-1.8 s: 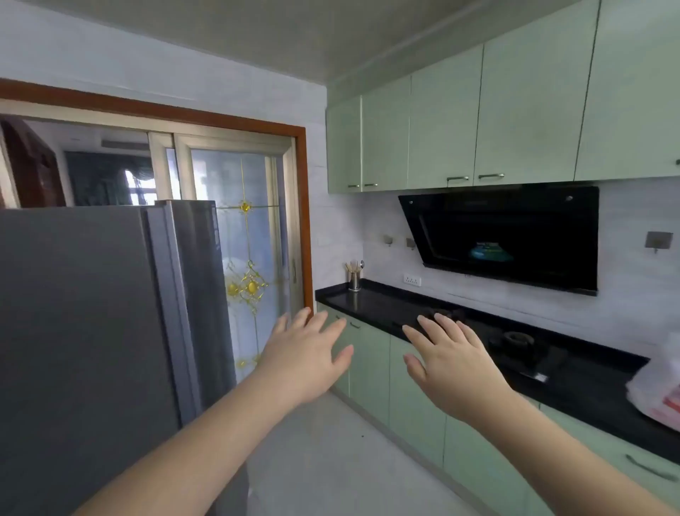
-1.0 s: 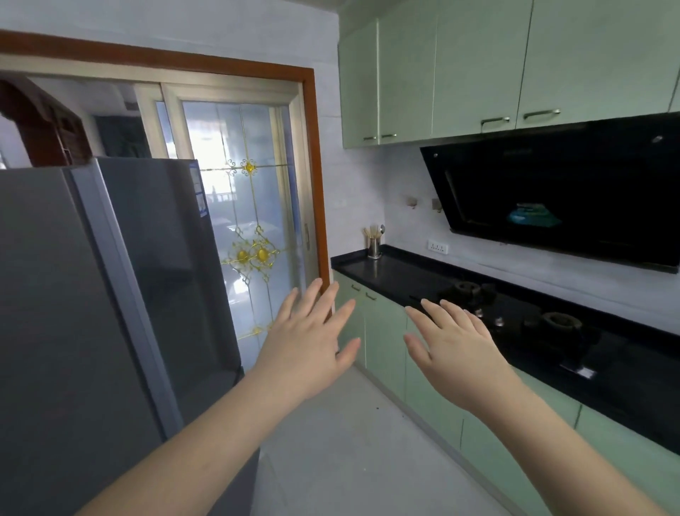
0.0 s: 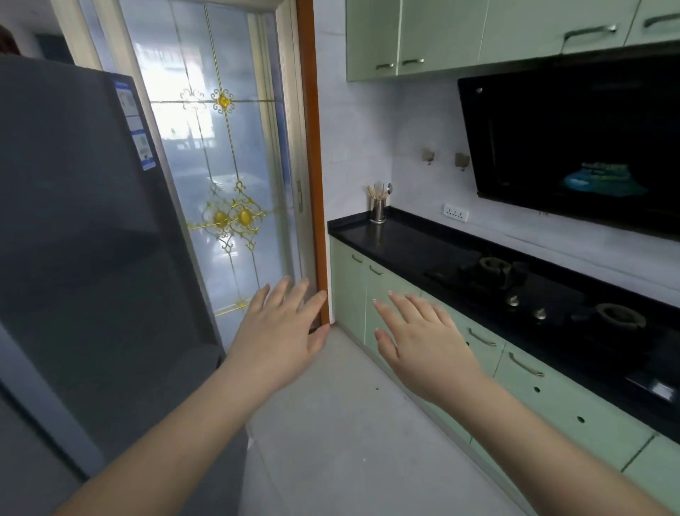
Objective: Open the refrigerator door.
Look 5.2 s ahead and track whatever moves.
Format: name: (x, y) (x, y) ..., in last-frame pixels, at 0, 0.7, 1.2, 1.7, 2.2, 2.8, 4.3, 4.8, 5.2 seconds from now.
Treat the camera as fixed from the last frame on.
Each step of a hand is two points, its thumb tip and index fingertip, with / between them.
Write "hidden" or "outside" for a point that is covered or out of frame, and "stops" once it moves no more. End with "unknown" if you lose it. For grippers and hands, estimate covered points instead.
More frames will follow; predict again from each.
gray upper refrigerator door: (90, 245) (90, 245) (90, 245) (90, 245) (90, 245) (90, 245) (79, 225) (83, 228) (141, 222)
left hand: (327, 323)/(320, 295) (338, 324)/(328, 304) (281, 331)/(273, 315) (222, 324)/(208, 313) (201, 355)/(171, 356) (156, 386)/(105, 388) (37, 338)/(17, 365) (49, 337)/(35, 362) (123, 320)/(110, 344)
right hand: (378, 326)/(377, 300) (388, 318)/(382, 307) (331, 317)/(325, 311) (271, 303)/(260, 297) (226, 313)/(202, 314) (158, 344)/(116, 342) (7, 298)/outside outside (98, 283)/(59, 264)

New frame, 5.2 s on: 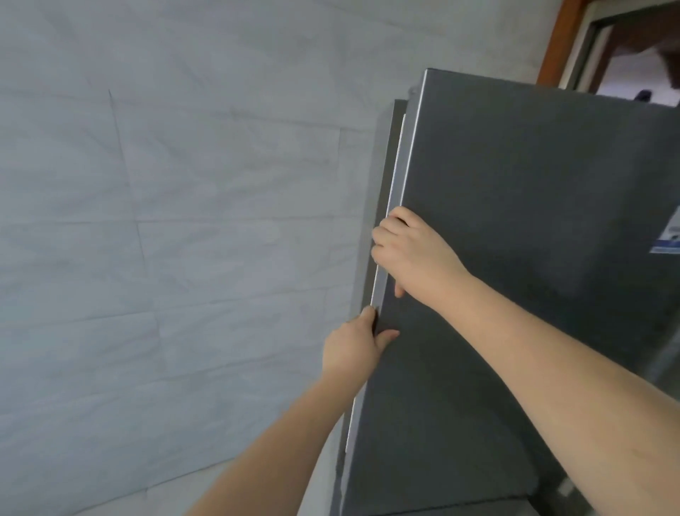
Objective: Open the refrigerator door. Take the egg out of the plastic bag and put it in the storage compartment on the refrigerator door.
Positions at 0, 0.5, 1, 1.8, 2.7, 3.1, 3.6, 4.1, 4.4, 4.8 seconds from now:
gray upper refrigerator door: (537, 287) (588, 298) (644, 376) outside outside outside outside outside outside outside
left hand: (394, 326)/(370, 329) (462, 409)/(434, 403) (462, 455)/(462, 396) outside/(642, 494) outside outside outside outside outside outside
right hand: (395, 287)/(388, 257) (494, 357)/(469, 324) (563, 467)/(561, 434) outside outside outside outside outside outside outside

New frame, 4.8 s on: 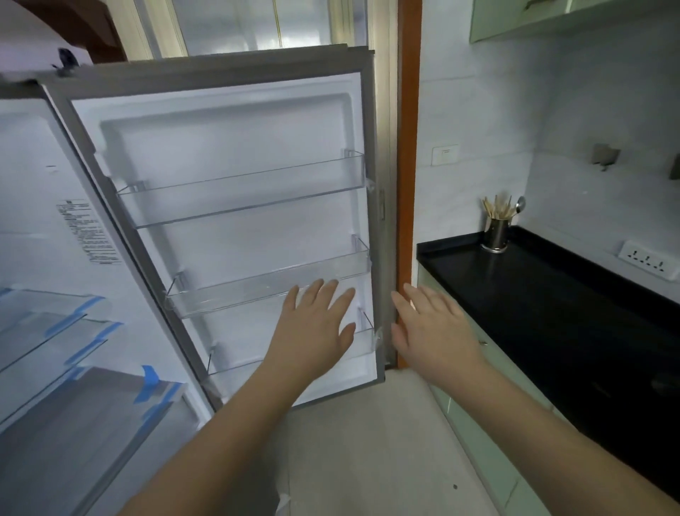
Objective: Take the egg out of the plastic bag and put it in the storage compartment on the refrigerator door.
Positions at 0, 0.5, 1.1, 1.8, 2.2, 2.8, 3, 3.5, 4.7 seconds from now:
left hand: (355, 318)/(352, 283) (448, 385)/(425, 346) outside/(592, 485) unknown
right hand: (391, 320)/(394, 287) (495, 386)/(487, 355) outside unknown

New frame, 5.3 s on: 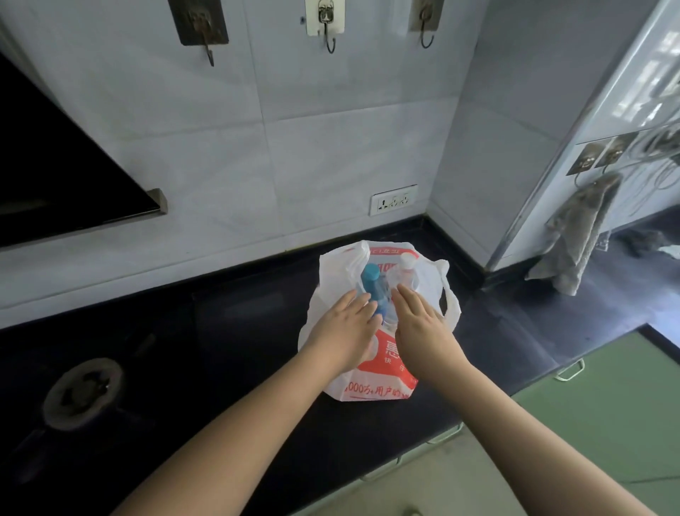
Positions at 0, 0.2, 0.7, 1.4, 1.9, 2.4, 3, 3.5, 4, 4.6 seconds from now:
white and red plastic bag: (377, 330) (380, 330) (382, 335) (379, 338) (380, 332) (376, 337) (377, 348) (377, 355) (378, 359) (380, 364)
left hand: (374, 332)/(382, 304) (360, 335)/(373, 305) (353, 314)/(344, 291) (322, 313)/(321, 291) (323, 305)/(322, 260) (327, 316)/(322, 268) (329, 340)/(320, 295) (323, 355)/(315, 317) (329, 370)/(333, 354) (341, 380)/(339, 365)
right hand: (401, 321)/(394, 281) (412, 321)/(399, 284) (423, 301)/(413, 270) (404, 285)/(409, 251) (409, 278)/(419, 249) (420, 287)/(421, 293) (425, 301)/(424, 306) (426, 319)/(423, 312) (413, 359)/(409, 342) (418, 382)/(411, 367)

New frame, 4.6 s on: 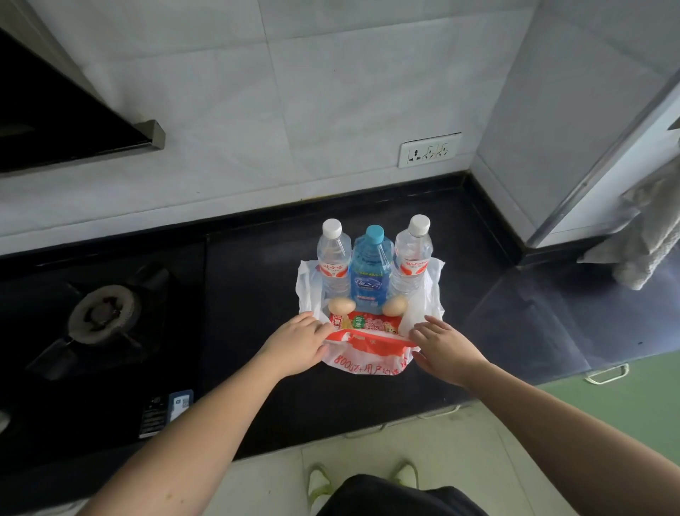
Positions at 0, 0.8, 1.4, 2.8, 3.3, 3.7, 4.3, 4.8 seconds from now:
light brown egg: (341, 305) (343, 306) (345, 308) (283, 333) (217, 371) (197, 405) outside outside
light brown egg: (395, 305) (392, 308) (392, 311) (374, 326) (316, 359) (292, 365) (278, 455) outside
left hand: (330, 343)/(332, 327) (337, 317)/(342, 310) (346, 315)/(344, 296) (273, 327)/(282, 314) (185, 357)/(210, 344) (155, 388)/(181, 383) outside outside
right hand: (414, 358)/(411, 341) (403, 317)/(395, 308) (395, 318)/(387, 296) (371, 309)/(354, 307) (294, 330)/(277, 338) (262, 346)/(243, 359) (242, 453)/(229, 473) outside

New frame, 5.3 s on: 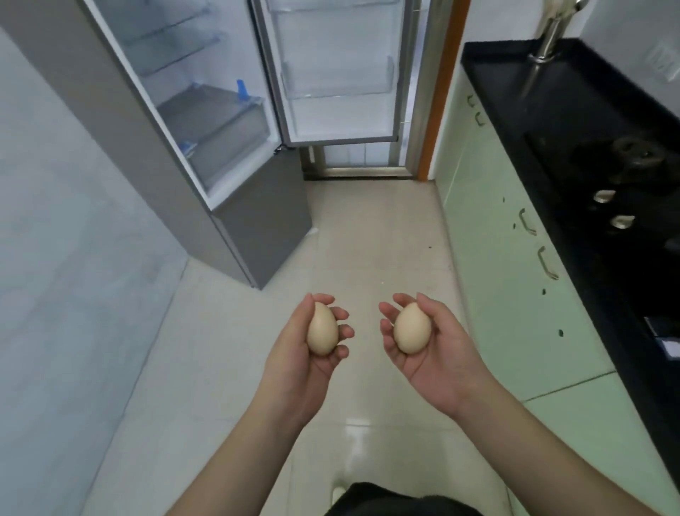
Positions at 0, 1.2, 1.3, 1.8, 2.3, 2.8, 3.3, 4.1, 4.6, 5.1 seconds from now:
light brown egg: (322, 329) (285, 141) (283, 126) (240, 43) outside outside outside outside outside outside
light brown egg: (412, 329) (358, 137) (346, 121) (288, 57) outside outside outside outside stops
left hand: (318, 295)/(335, 300) (281, 123)/(291, 122) (272, 109)/(288, 109) (229, 27)/(242, 29) outside outside outside outside outside outside
right hand: (412, 296)/(393, 298) (365, 117)/(343, 121) (352, 103)/(333, 107) (286, 40)/(276, 45) outside outside outside outside outside outside

